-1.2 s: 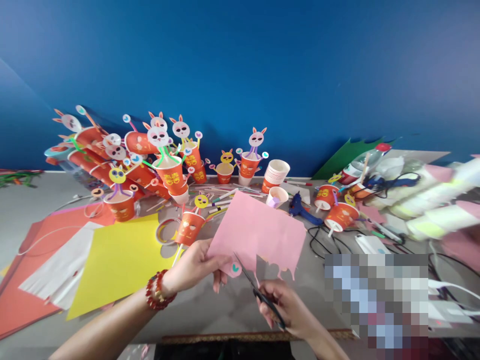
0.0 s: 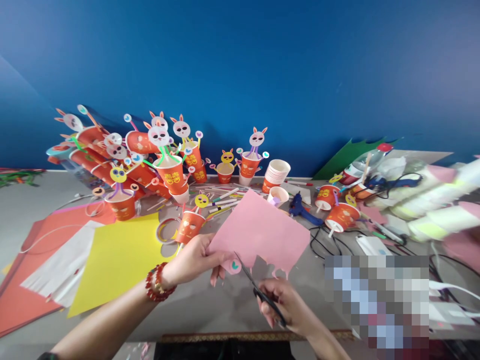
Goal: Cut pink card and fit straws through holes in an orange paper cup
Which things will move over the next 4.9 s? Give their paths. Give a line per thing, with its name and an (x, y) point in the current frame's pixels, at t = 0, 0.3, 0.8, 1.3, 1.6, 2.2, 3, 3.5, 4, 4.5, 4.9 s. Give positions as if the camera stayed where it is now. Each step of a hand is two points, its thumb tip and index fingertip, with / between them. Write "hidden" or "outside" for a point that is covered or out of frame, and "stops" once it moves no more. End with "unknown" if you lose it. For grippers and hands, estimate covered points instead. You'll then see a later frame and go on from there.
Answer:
pink card sheet: (262, 233) (261, 234) (264, 237) (271, 253) (272, 255) (264, 243) (258, 250) (256, 252) (258, 252) (264, 253) (267, 256)
left hand: (233, 254)/(227, 264) (234, 255)/(226, 265) (234, 255)/(227, 260) (234, 252)/(228, 256) (235, 250)/(230, 254) (233, 250)/(231, 251) (238, 262)/(238, 272) stops
right hand: (254, 305)/(266, 311) (254, 306)/(266, 311) (254, 307)/(268, 309) (258, 309)/(266, 307) (257, 308)/(264, 306) (250, 304)/(265, 310) (254, 305)/(247, 307) (257, 307)/(253, 309) (256, 303)/(255, 308) stops

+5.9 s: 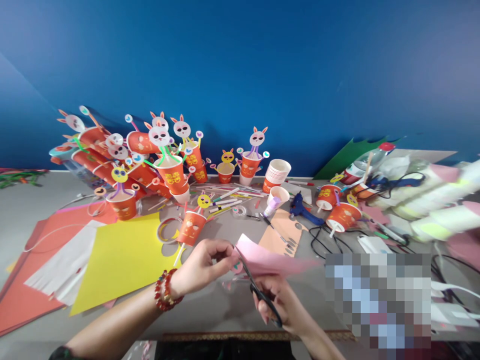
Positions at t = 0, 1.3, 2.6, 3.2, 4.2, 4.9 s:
pink card sheet: (267, 260) (254, 259) (255, 258) (260, 261) (257, 263) (256, 263)
right hand: (256, 305)/(259, 308) (259, 305)/(249, 306) stops

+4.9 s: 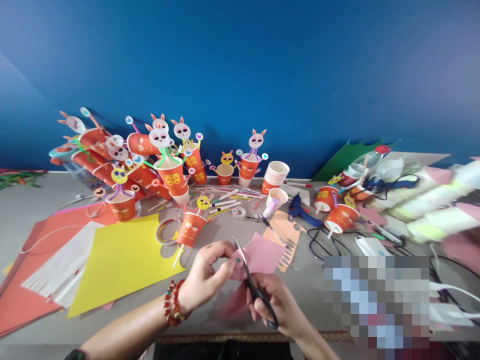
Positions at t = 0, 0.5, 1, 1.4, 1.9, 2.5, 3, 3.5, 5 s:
pink card sheet: (255, 264) (253, 264) (244, 274) (245, 272) (247, 271) (243, 277) (241, 280) (236, 286) (223, 287)

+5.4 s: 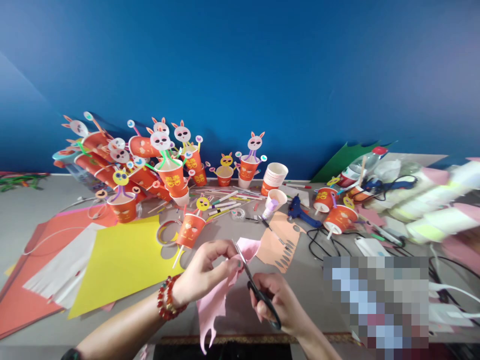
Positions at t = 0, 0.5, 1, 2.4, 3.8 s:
pink card sheet: (219, 288) (227, 282) (226, 282) (229, 286) (230, 289)

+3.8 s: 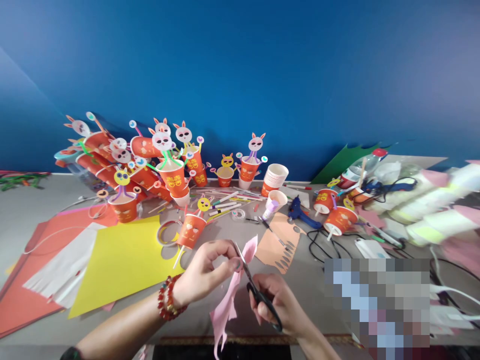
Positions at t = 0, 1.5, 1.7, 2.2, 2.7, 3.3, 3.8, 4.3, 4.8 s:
pink card sheet: (230, 290) (222, 284) (220, 285) (220, 282) (220, 282) (201, 287) (201, 287) (203, 284) (212, 280)
black-handled scissors: (253, 286) (255, 286) (255, 286) (255, 286) (255, 285) (263, 280) (265, 264) (270, 274) (279, 280)
small pink paper circle with a teal heart: (237, 263) (235, 261) (236, 260) (234, 259) (234, 259) (230, 257) (232, 236) stops
left hand: (241, 258)/(237, 272) (238, 256)/(235, 268) (238, 257)/(236, 267) (236, 256)/(235, 266) (236, 255)/(234, 265) (233, 250)/(230, 260) (235, 239)/(235, 244) (226, 289)/(232, 261) (239, 306)/(247, 283)
right hand: (250, 305)/(254, 309) (249, 304)/(264, 307) (248, 304)/(261, 307) (248, 304)/(262, 308) (250, 306)/(263, 307) (260, 295)/(258, 300) (267, 273)/(266, 275) (280, 285)/(277, 278) (289, 290)/(289, 290)

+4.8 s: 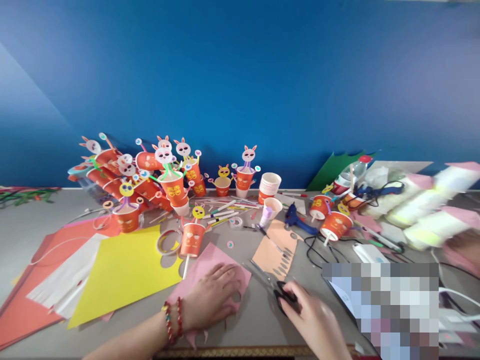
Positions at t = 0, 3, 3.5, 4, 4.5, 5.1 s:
pink card sheet: (209, 287) (221, 268) stops
black-handled scissors: (275, 286) (261, 252) stops
left hand: (236, 314)/(244, 290) (234, 241)/(237, 244) (232, 242)/(235, 242) (232, 243)/(235, 243) (230, 242)/(234, 244) (230, 248)/(235, 250)

